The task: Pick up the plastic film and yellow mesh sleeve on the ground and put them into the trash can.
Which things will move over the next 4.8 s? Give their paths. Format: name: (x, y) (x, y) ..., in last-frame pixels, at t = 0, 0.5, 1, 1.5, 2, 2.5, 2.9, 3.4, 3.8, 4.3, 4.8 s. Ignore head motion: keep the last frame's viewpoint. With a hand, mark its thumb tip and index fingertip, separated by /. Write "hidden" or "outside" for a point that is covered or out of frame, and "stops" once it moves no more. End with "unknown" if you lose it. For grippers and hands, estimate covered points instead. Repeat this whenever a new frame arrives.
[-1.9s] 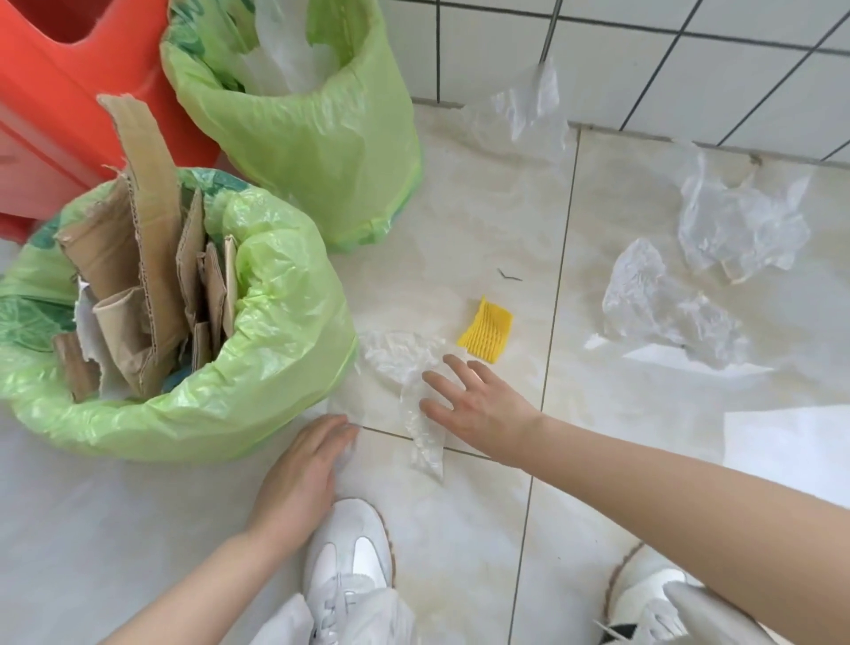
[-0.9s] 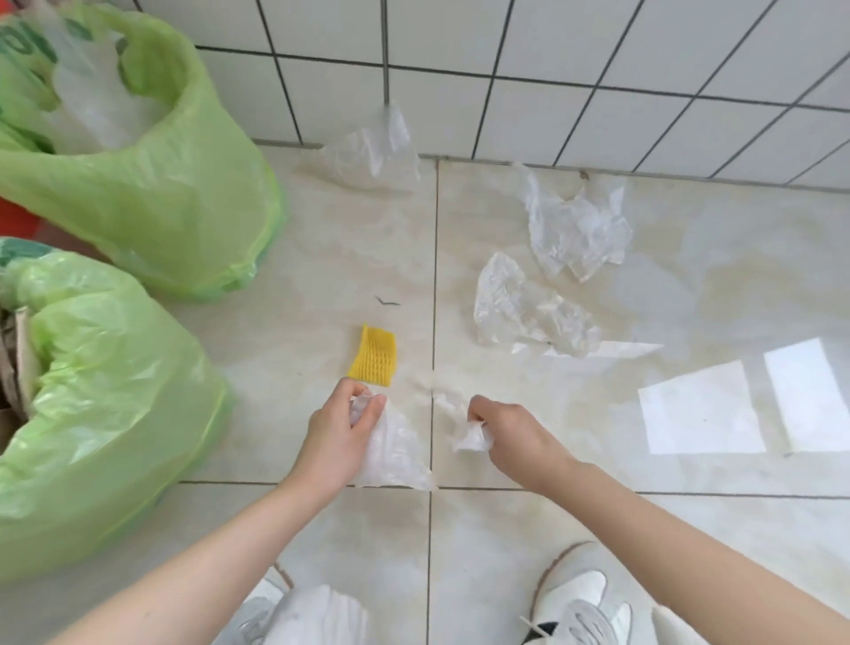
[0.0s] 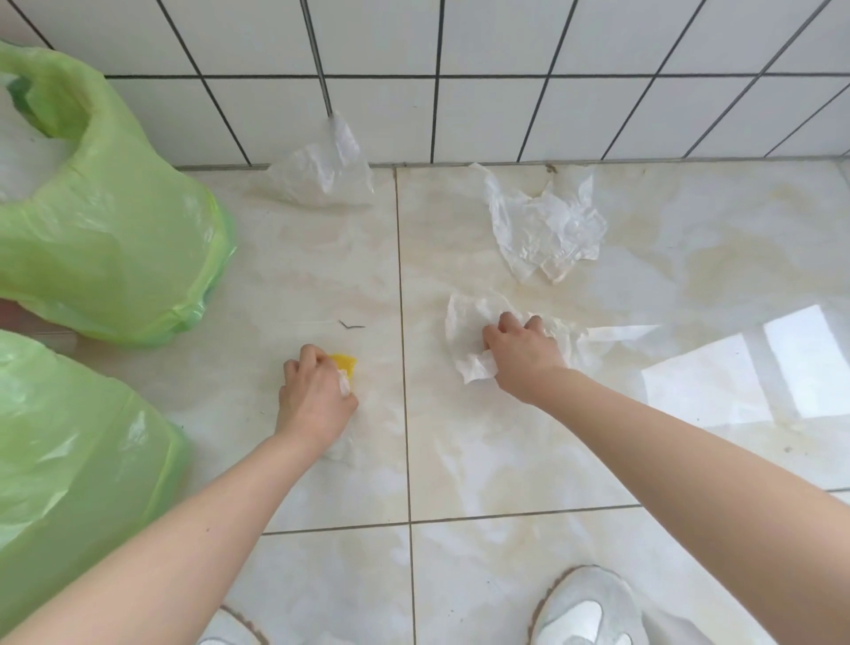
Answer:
yellow mesh sleeve: (341, 366) (329, 343) (334, 214) (346, 206) (372, 246) (477, 236) (473, 112) (522, 275) (482, 250) (424, 271) (218, 206)
clear plastic film strip: (474, 362) (466, 373) (488, 217) (484, 239) (469, 297) (588, 211) (615, 188) (579, 227) (576, 225) (538, 269) (369, 186)
small clear plastic film: (344, 419) (331, 391) (327, 245) (322, 253) hidden hidden hidden hidden hidden hidden hidden
crumpled clear plastic film: (511, 332) (483, 344) (485, 191) (473, 210) (441, 254) hidden hidden hidden hidden hidden hidden
large crumpled plastic film: (545, 229) (545, 229) (545, 229) (545, 229) (547, 221) (545, 243) (537, 252) (563, 269) (520, 252) (450, 294) (272, 246)
clear plastic film sheet: (323, 169) (323, 169) (323, 169) (323, 169) (344, 207) (488, 250) (494, 128) hidden hidden hidden hidden
left hand: (345, 391)/(330, 376) (303, 357)/(317, 351) (317, 227)/(315, 212) (324, 217)/(331, 185) (348, 243)/(358, 236) (451, 241)/(467, 220) (470, 137)/(463, 100) (530, 302)/(538, 245) (487, 250)/(480, 224) (421, 267)/(435, 265) (230, 196)/(243, 209)
right hand: (510, 363)/(495, 340) (507, 369)/(487, 362) (528, 227)/(518, 193) (499, 263)/(506, 244) (490, 295)/(480, 277) (570, 229)/(575, 204) (607, 203)/(623, 200) (568, 247)/(604, 212) (595, 244)/(609, 219) (536, 283)/(545, 263) (352, 221)/(354, 223)

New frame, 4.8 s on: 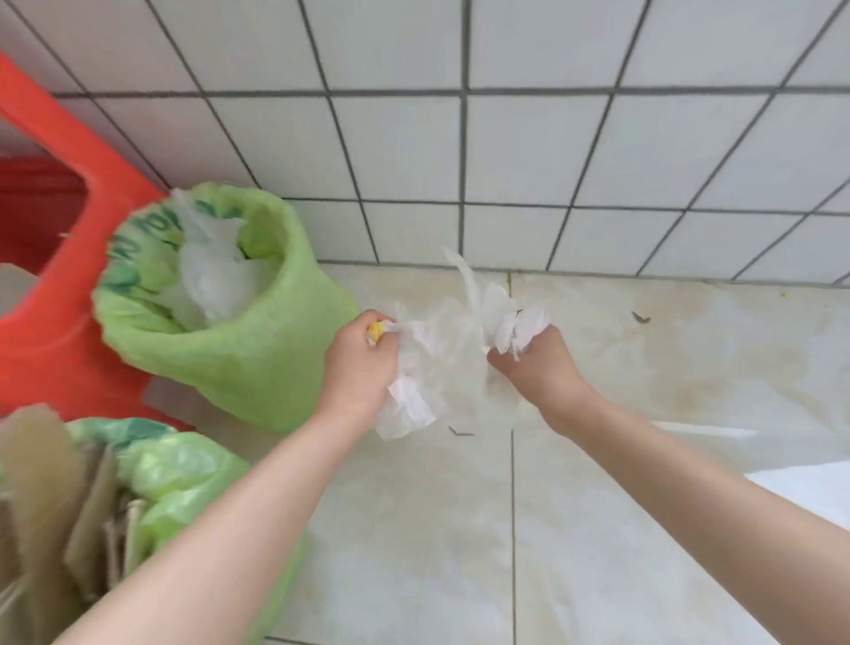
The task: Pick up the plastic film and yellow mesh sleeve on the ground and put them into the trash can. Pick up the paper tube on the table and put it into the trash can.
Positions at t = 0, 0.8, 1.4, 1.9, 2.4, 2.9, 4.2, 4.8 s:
yellow mesh sleeve: (376, 331) (132, 225) (167, 275) (191, 309) stops
clear plastic film strip: (511, 322) (187, 171) hidden hidden hidden hidden hidden hidden
large crumpled plastic film: (418, 372) (99, 263) hidden hidden hidden hidden hidden hidden
left hand: (391, 328)/(399, 338) (133, 215)/(111, 211) (230, 321)/(235, 324) outside/(18, 210) unknown
right hand: (491, 352)/(495, 357) (195, 212)/(212, 148) (253, 307)/(257, 290) (157, 160)/(174, 159) unknown

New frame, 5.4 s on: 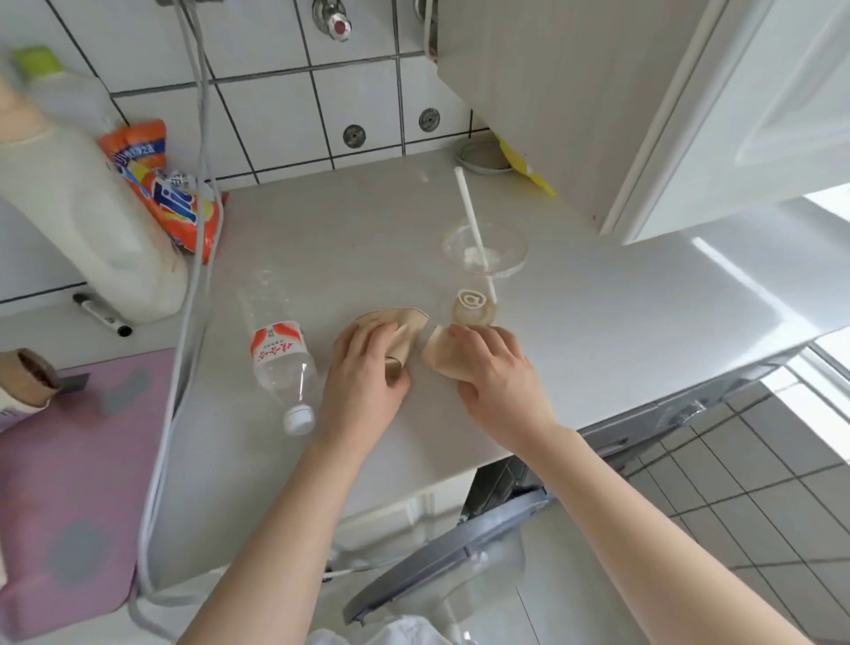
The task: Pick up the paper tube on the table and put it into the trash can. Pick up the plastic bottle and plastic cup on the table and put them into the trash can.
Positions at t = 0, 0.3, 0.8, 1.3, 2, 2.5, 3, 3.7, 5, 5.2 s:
narrow crushed paper tube: (394, 332) (415, 348) (664, 510) outside outside outside outside stops
wide crushed paper tube: (449, 351) (482, 374) (765, 603) outside outside outside outside stops
left hand: (399, 371)/(394, 327) (415, 383)/(405, 334) (679, 569)/(700, 512) outside outside outside outside outside (340, 538)/(346, 505) (307, 439)/(301, 404)
right hand: (468, 381)/(456, 331) (498, 402)/(490, 356) (775, 641)/(794, 614) outside outside outside outside outside (498, 569)/(503, 520) (487, 447)/(514, 403)

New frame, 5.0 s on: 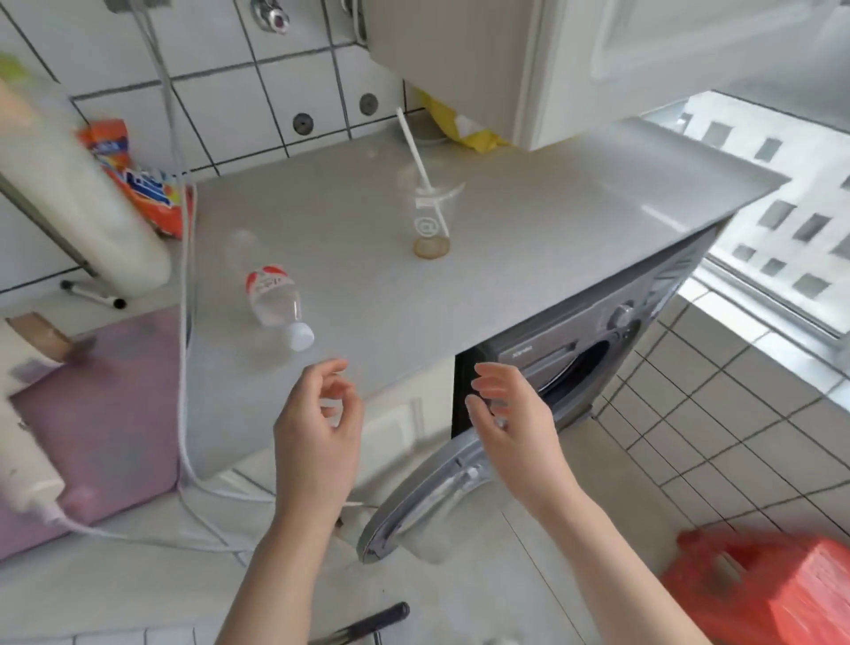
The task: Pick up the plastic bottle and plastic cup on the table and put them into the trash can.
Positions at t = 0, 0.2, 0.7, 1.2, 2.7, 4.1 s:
plastic bottle with red label: (270, 289) (270, 289) (270, 289) (266, 280) outside outside
clear plastic cup with straw: (430, 213) (430, 213) (430, 213) (432, 204) outside outside
left hand: (349, 390)/(351, 364) (310, 333)/(301, 306) (294, 265)/(236, 244) (292, 267)/(242, 241) outside outside
right hand: (475, 395)/(474, 364) (454, 318)/(470, 286) (411, 226)/(465, 183) (405, 222)/(447, 172) outside outside

